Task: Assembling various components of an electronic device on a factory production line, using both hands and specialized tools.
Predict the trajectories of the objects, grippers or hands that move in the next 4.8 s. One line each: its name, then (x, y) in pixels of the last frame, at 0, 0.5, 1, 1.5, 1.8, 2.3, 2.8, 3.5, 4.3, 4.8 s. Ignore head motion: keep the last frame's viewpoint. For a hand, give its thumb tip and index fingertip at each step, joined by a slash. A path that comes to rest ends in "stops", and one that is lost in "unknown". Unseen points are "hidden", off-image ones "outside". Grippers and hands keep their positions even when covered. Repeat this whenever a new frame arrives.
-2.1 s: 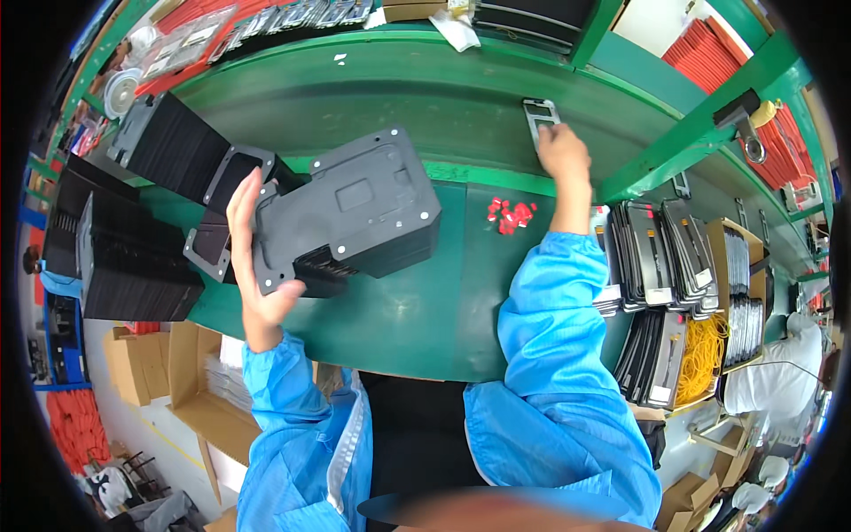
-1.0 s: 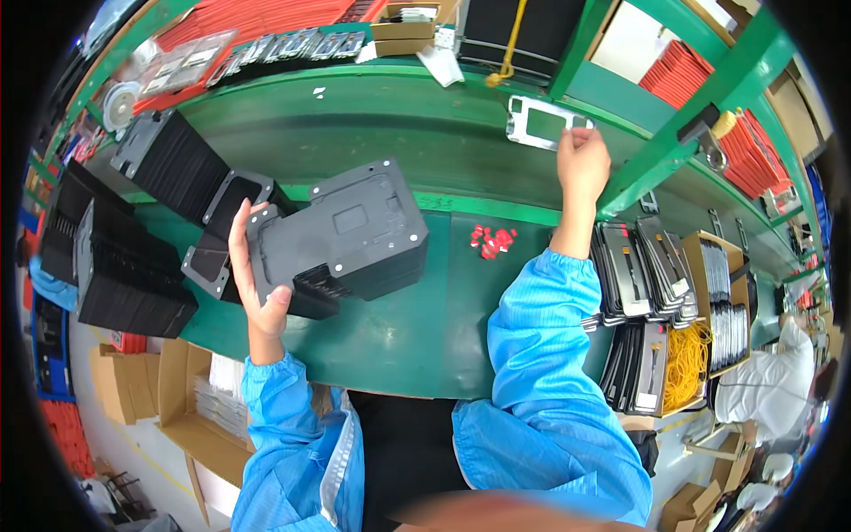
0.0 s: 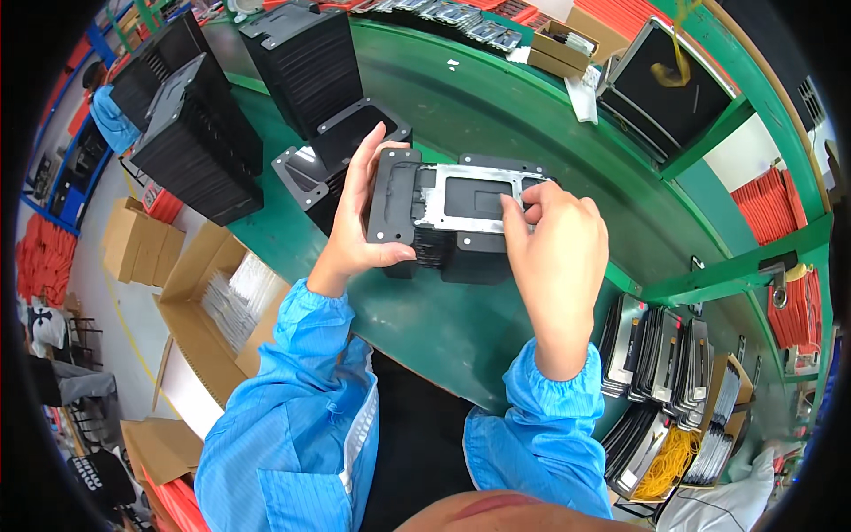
silver phone mid-frame: (481, 199) (462, 200) (457, 195) (473, 206) stops
black phone screen panel: (622, 342) (622, 342) (622, 342) (622, 342) (621, 332) (514, 362) (490, 331) (476, 317) (394, 179) (462, 185)
left hand: (415, 255)/(380, 125) (419, 255)/(387, 130) (408, 271)/(417, 199) (323, 273)/(386, 308) (477, 369)/(495, 368) (496, 407)/(527, 345) (478, 382)/(502, 322) (473, 366)/(491, 309) (319, 262)/(424, 182) (446, 220)/(451, 118)
right hand: (515, 205)/(532, 208) (480, 212)/(496, 203) (474, 208)/(483, 194) (632, 329)/(646, 313) (613, 363)/(627, 346) (542, 358)/(552, 338) (513, 371)/(513, 362) (571, 278)/(574, 282) (484, 323)/(450, 286) (574, 181)/(570, 176)

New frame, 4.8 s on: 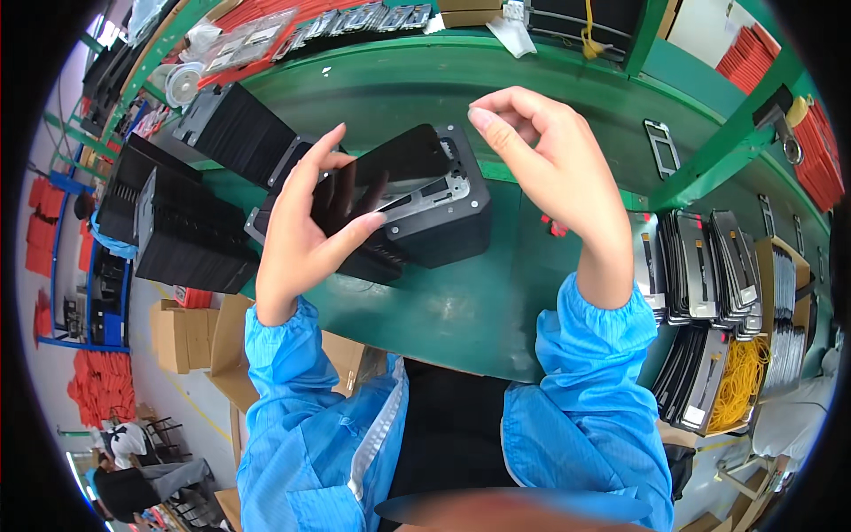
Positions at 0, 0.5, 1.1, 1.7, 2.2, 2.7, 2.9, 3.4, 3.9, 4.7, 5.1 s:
black phone screen panel: (379, 180) (397, 167) (403, 174) (409, 175) (400, 187) (392, 192) (399, 187) (392, 191) (382, 192) (281, 191) (280, 197)
black plastic fixture tray: (406, 205) (406, 205) (406, 205) (406, 205) (406, 205) (406, 205) (406, 205) (396, 195) (388, 195) (282, 195) (284, 199)
thin metal tool on a yellow elastic cord: (486, 98) (486, 98) (486, 98) (486, 98) (486, 98) (486, 98) (486, 98) (481, 135) (387, 264) (481, 203) (514, 171)
left hand: (376, 219)/(338, 129) (394, 204)/(357, 117) (393, 204)/(368, 115) (395, 208)/(373, 114) (397, 227)/(361, 123) (342, 230)/(335, 179) (344, 229)/(344, 180) (327, 224)/(345, 187) (361, 266)/(346, 199) (284, 236)/(256, 205) (288, 241)/(260, 215)
right hand: (476, 124)/(482, 118) (466, 125)/(479, 139) (473, 118)/(481, 134) (467, 155)/(479, 162) (453, 169)/(475, 172) (451, 172)/(470, 180) (473, 164)/(491, 167) (517, 77)/(450, 76) (368, 319)/(394, 302) (438, 226)/(459, 235) (477, 169)/(494, 196)

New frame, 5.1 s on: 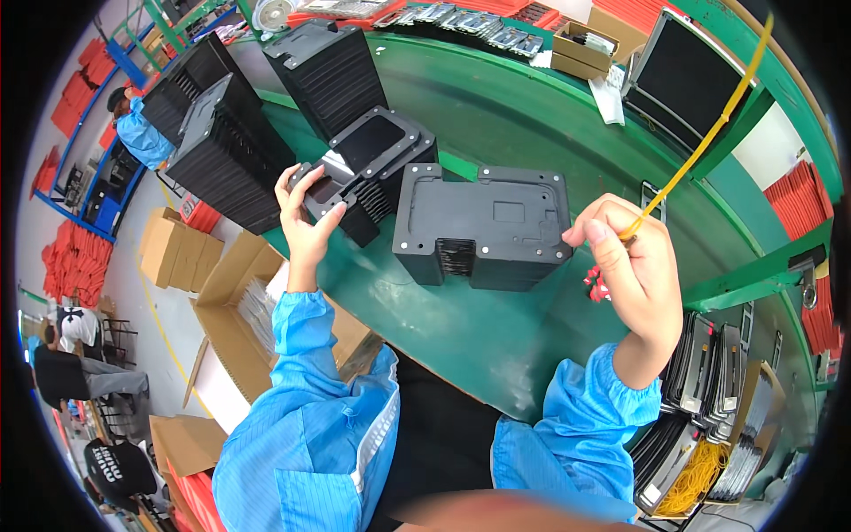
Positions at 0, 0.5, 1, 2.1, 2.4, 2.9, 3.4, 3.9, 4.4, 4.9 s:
silver phone mid-frame: (652, 202) (652, 202) (652, 202) (626, 190) (604, 197) (609, 212) (678, 171) (570, 273) (479, 207) (473, 208)
thin metal tool on a yellow elastic cord: (605, 235) (631, 220) (687, 198) (600, 125) (587, 116) stops
right hand: (589, 224)/(584, 250) (619, 208)/(612, 240) (708, 191)/(672, 192) (611, 201)/(617, 200) (605, 199)/(607, 192) (624, 207)/(628, 204) (690, 191)/(691, 200) (630, 240)/(647, 239) (502, 215)/(525, 222) (497, 220)/(507, 213)

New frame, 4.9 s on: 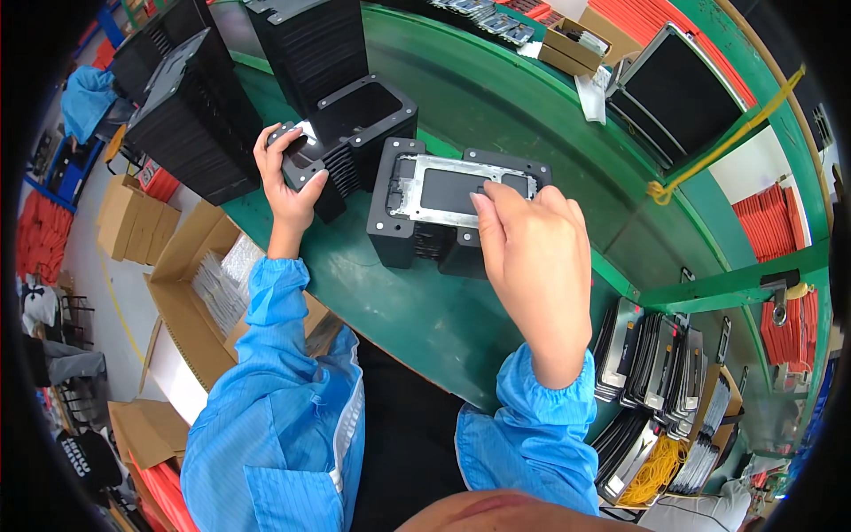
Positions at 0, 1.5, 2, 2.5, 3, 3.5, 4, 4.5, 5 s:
black phone screen panel: (618, 346) (499, 366) (476, 369) (479, 335) (481, 348) (451, 180) (496, 180) (469, 190) (462, 193)
left hand: (325, 174)/(298, 132) (481, 403)/(512, 342) (466, 378)/(497, 340) (461, 373)/(491, 328) (428, 364)/(486, 335) (416, 248)/(403, 121) (474, 210)/(491, 126) (454, 223)/(476, 129) (453, 222)/(471, 131)
right hand: (484, 208)/(493, 201) (525, 371)/(544, 343) (500, 377)/(501, 366) (574, 280)/(583, 280) (466, 398)/(441, 369) (594, 212)/(586, 196) (578, 195)/(576, 209) (531, 207)/(538, 223) (527, 209)/(533, 220)

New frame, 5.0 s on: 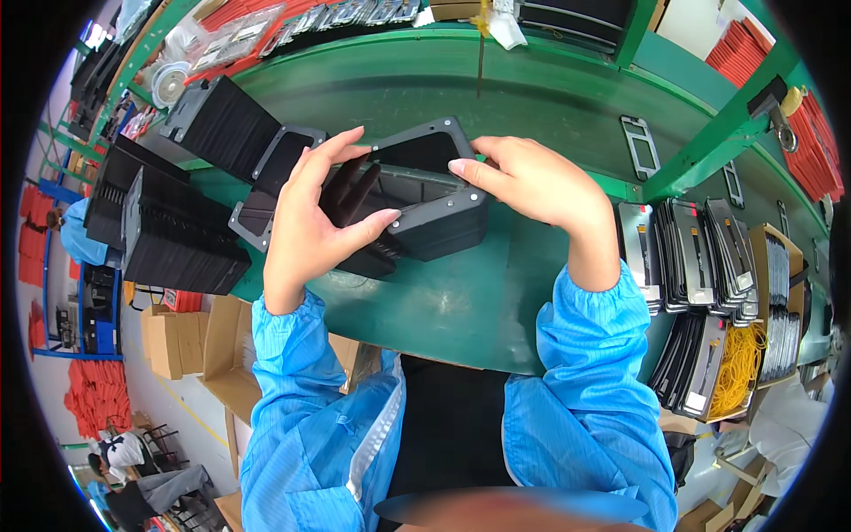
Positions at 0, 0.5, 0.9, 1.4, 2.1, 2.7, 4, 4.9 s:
silver phone mid-frame: (640, 146) (640, 146) (640, 146) (640, 146) (640, 146) (640, 146) (640, 146) (518, 123)
black phone screen panel: (392, 182) (397, 180) (391, 180) (377, 187) (382, 185) (379, 186) (263, 181) (270, 177)
black plastic fixture tray: (395, 190) (395, 190) (395, 186) (384, 190) (387, 188) (383, 189) (267, 184) (274, 181)
thin metal tool on a yellow elastic cord: (480, 66) (480, 66) (521, 58) (389, 245) (390, 258) (393, 255) hidden (489, 170)
left hand: (388, 214)/(358, 129) (335, 224)/(327, 167) (339, 220)/(343, 173) (333, 231)/(345, 181) (364, 257)/(346, 190) (361, 253)/(340, 169) (276, 228)/(242, 205) (267, 226)/(237, 201)
right hand: (455, 164)/(478, 169) (460, 166)/(482, 177) (538, 57)/(517, 33) (363, 266)/(387, 259) (381, 332)/(410, 312) (367, 299)/(416, 284) (601, 57)/(583, 54) (523, 115)/(529, 107)

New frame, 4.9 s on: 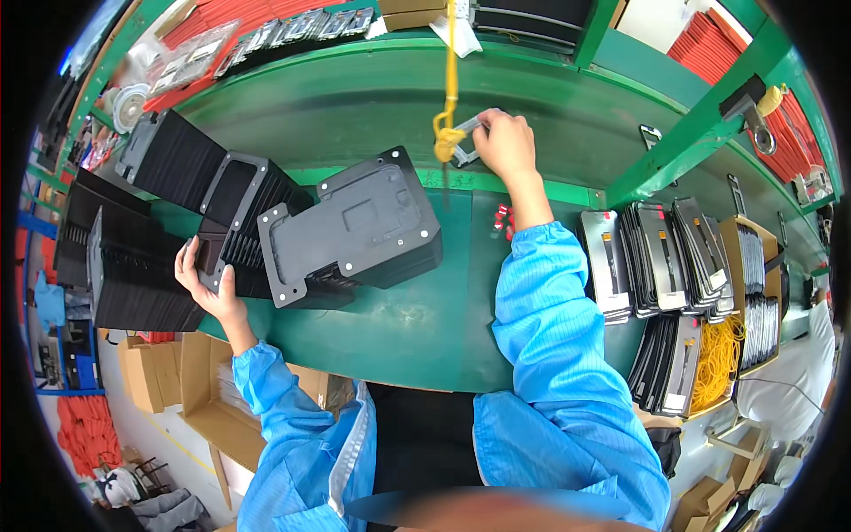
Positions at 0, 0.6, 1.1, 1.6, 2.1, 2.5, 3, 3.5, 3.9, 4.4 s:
silver phone mid-frame: (472, 137) (457, 126) (330, 229) (329, 226) (332, 229) (342, 222) stops
black phone screen panel: (606, 261) (606, 261) (606, 261) (606, 261) (606, 261) (598, 239) (457, 335) (494, 346) (467, 332) (432, 310)
left hand: (225, 265)/(193, 241) (232, 263)/(196, 239) (236, 262)/(199, 237) (242, 261)/(202, 237) (245, 256)/(182, 242) (291, 327)/(278, 303) (497, 413)/(486, 328) (475, 384)/(493, 334) (463, 387)/(477, 324) (393, 360)/(435, 302)
right hand: (478, 127)/(483, 118) (491, 134)/(496, 138) (363, 215)/(380, 212) (343, 220)/(352, 196) (351, 209)/(353, 186) (580, 257)/(590, 235) (494, 384)/(482, 358) (521, 328)/(511, 321) (525, 261)/(533, 263) (469, 321)/(458, 288)

